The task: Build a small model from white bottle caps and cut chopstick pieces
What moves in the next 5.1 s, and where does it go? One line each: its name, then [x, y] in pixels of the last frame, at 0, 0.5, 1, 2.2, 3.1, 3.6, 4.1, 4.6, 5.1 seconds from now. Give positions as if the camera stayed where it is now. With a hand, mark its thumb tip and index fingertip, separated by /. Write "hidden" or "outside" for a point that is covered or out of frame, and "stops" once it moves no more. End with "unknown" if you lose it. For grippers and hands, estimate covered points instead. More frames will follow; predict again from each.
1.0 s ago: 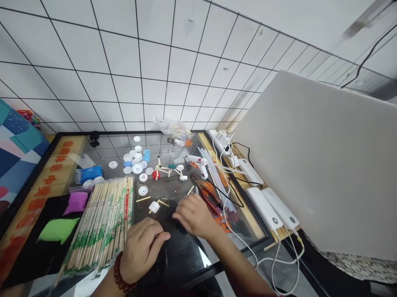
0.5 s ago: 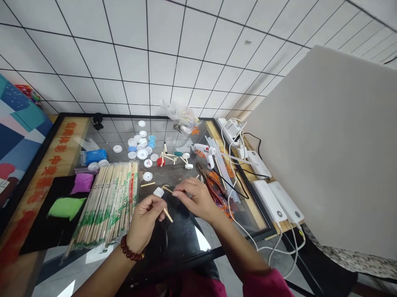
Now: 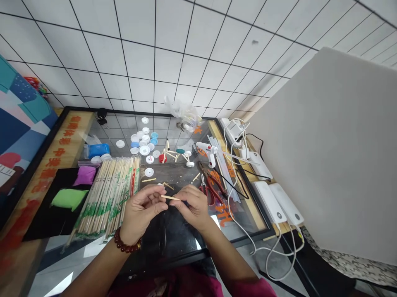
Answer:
short wooden chopstick piece: [172, 198] [176, 200] [171, 200] [169, 206] [167, 200] [171, 202] [173, 203] [172, 206] [175, 205]
red-handled scissors: [205, 188] [205, 188] [205, 188] [205, 188] [201, 202] [203, 216] [190, 212] [185, 213] [194, 200]
short wooden chopstick piece: [196, 177] [196, 177] [196, 177] [196, 177] [176, 176] [164, 172] stops
left hand: [167, 204]/[163, 189] [171, 203]/[170, 201] [168, 206]/[167, 202] [167, 201]/[168, 195] [169, 199]/[171, 193] [172, 203]/[176, 201] [171, 206]/[177, 197] [172, 208]/[178, 211] [175, 207]/[180, 199]
right hand: [171, 202]/[172, 202] [175, 203]/[175, 200] [179, 200]/[172, 198] [169, 213]/[170, 227] [209, 208]/[207, 199] [200, 227]/[196, 222] [178, 219]/[190, 206] [177, 213]/[189, 210] [188, 201]/[196, 200]

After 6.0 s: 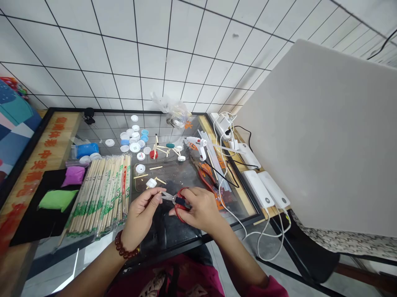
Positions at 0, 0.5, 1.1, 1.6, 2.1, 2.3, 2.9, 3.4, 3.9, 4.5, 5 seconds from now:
short wooden chopstick piece: [160, 195] [161, 197] [160, 196] [161, 193] [163, 198] [164, 197] [164, 197] [167, 195] [167, 196] [170, 201] [170, 207]
red-handled scissors: [177, 202] [176, 202] [184, 190] [191, 186] [195, 182] [194, 178] [189, 177] [188, 178] [188, 178] [186, 180] [190, 180]
left hand: [161, 195]/[165, 191] [163, 197]/[167, 191] [162, 198]/[164, 193] [160, 192]/[157, 188] [162, 196]/[160, 191] [163, 197]/[160, 192] [164, 197]/[161, 190] [165, 197]/[162, 190] [164, 197]/[163, 189] [171, 203]/[170, 199] [171, 210]/[175, 198]
right hand: [172, 209]/[180, 199] [169, 209]/[179, 199] [173, 195]/[181, 187] [187, 187]/[196, 188] [195, 187]/[200, 181] [194, 183]/[198, 179] [187, 180]/[193, 180] [188, 181]/[193, 180] [177, 184]/[173, 188] [167, 201]/[167, 195] [194, 186]/[196, 179]

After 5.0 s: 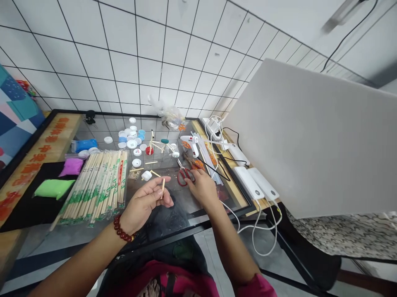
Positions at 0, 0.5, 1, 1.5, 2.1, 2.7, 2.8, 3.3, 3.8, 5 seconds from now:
short wooden chopstick piece: [163, 187] [159, 184] [156, 179] [160, 180] [160, 183] [158, 183] [159, 183] [158, 184] [157, 178] [151, 179]
red-handled scissors: [184, 172] [182, 177] [175, 178] [170, 186] [170, 188] [169, 188] [169, 188] [169, 187] [171, 185] [179, 171]
left hand: [164, 188]/[169, 180] [160, 184]/[165, 180] [158, 181]/[160, 178] [158, 183]/[163, 179] [157, 185]/[165, 183] [158, 184]/[164, 183] [158, 185]/[164, 184] [158, 186]/[164, 186] [159, 180]/[161, 175] [152, 176]/[150, 172]
right hand: [187, 179]/[189, 173] [184, 185]/[183, 183] [166, 183]/[176, 179] [162, 192]/[174, 186] [160, 196]/[172, 189] [165, 190]/[172, 188] [166, 189]/[171, 188] [168, 189]/[171, 190] [167, 184]/[175, 186] [179, 175]/[184, 171]

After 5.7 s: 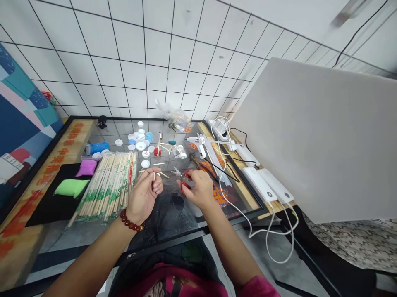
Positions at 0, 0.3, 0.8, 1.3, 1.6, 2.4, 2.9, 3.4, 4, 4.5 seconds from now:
short wooden chopstick piece: [154, 177] [165, 179] [167, 179] [168, 179] [168, 181] [142, 165] [144, 169] [146, 169] [150, 171] [155, 172]
red-handled scissors: [183, 178] [179, 182] [178, 187] [178, 189] [178, 188] [188, 171] [186, 172] [184, 172] [188, 172] [187, 173]
left hand: [156, 172]/[160, 173] [166, 180]/[168, 178] [166, 181]/[171, 178] [165, 183]/[173, 179] [165, 184]/[175, 179] [144, 165]/[142, 162] [146, 165]/[142, 162] [147, 166]/[143, 163] [150, 167]/[147, 164] [153, 169]/[151, 168]
right hand: [179, 180]/[185, 177] [174, 185]/[182, 181] [172, 189]/[180, 185] [171, 192]/[180, 188] [173, 189]/[181, 187] [188, 175]/[192, 169] [186, 177]/[190, 174] stops

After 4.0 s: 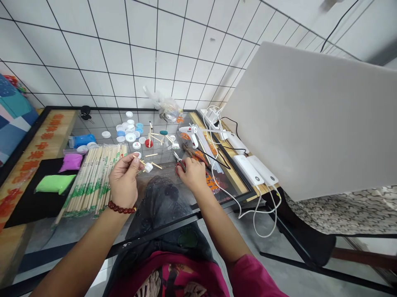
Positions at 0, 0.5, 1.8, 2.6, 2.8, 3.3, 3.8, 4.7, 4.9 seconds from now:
short wooden chopstick piece: [141, 162] [146, 162] [160, 170] [155, 165] stops
red-handled scissors: [181, 163] [180, 163] [181, 160] [179, 166] [180, 165] [180, 165] [171, 172] stops
left hand: [141, 157]/[138, 155] [144, 159]/[141, 158] [160, 174]/[166, 169] [156, 165]/[154, 161] [155, 165]/[151, 162] [151, 165]/[150, 164] [151, 165]/[154, 163] [155, 170]/[158, 169] [156, 169]/[157, 168]
right hand: [179, 166]/[184, 164] [179, 165]/[183, 165] [163, 171]/[158, 171] [182, 169]/[184, 167] [183, 168]/[185, 166] [176, 169]/[178, 166] [161, 178]/[174, 175] [160, 181]/[173, 178] [162, 177]/[173, 177]

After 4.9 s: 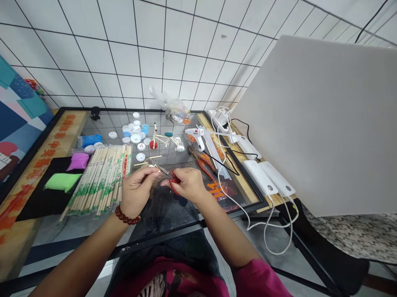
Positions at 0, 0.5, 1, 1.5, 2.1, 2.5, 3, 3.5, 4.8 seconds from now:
short wooden chopstick piece: [156, 170] [141, 168] [140, 163] [143, 163] [149, 164] [157, 170] [162, 174] [171, 180] [157, 139]
red-handled scissors: [171, 177] [187, 163] [186, 165] [186, 166] [186, 165] [185, 166] [183, 164] [183, 164] hidden
left hand: [157, 173]/[159, 171] [144, 161]/[142, 159] [144, 160]/[135, 162] [141, 159]/[135, 160] [144, 162]/[143, 165] [156, 168]/[155, 165] [161, 173]/[160, 175] [169, 182]/[167, 197] [155, 138]/[149, 148]
right hand: [164, 180]/[176, 181] [183, 165]/[190, 164] [188, 170]/[192, 167] [187, 169]/[191, 166] [186, 169]/[189, 165] [185, 168]/[190, 167] [166, 178]/[165, 176] [175, 177]/[170, 177] [159, 142]/[154, 140]

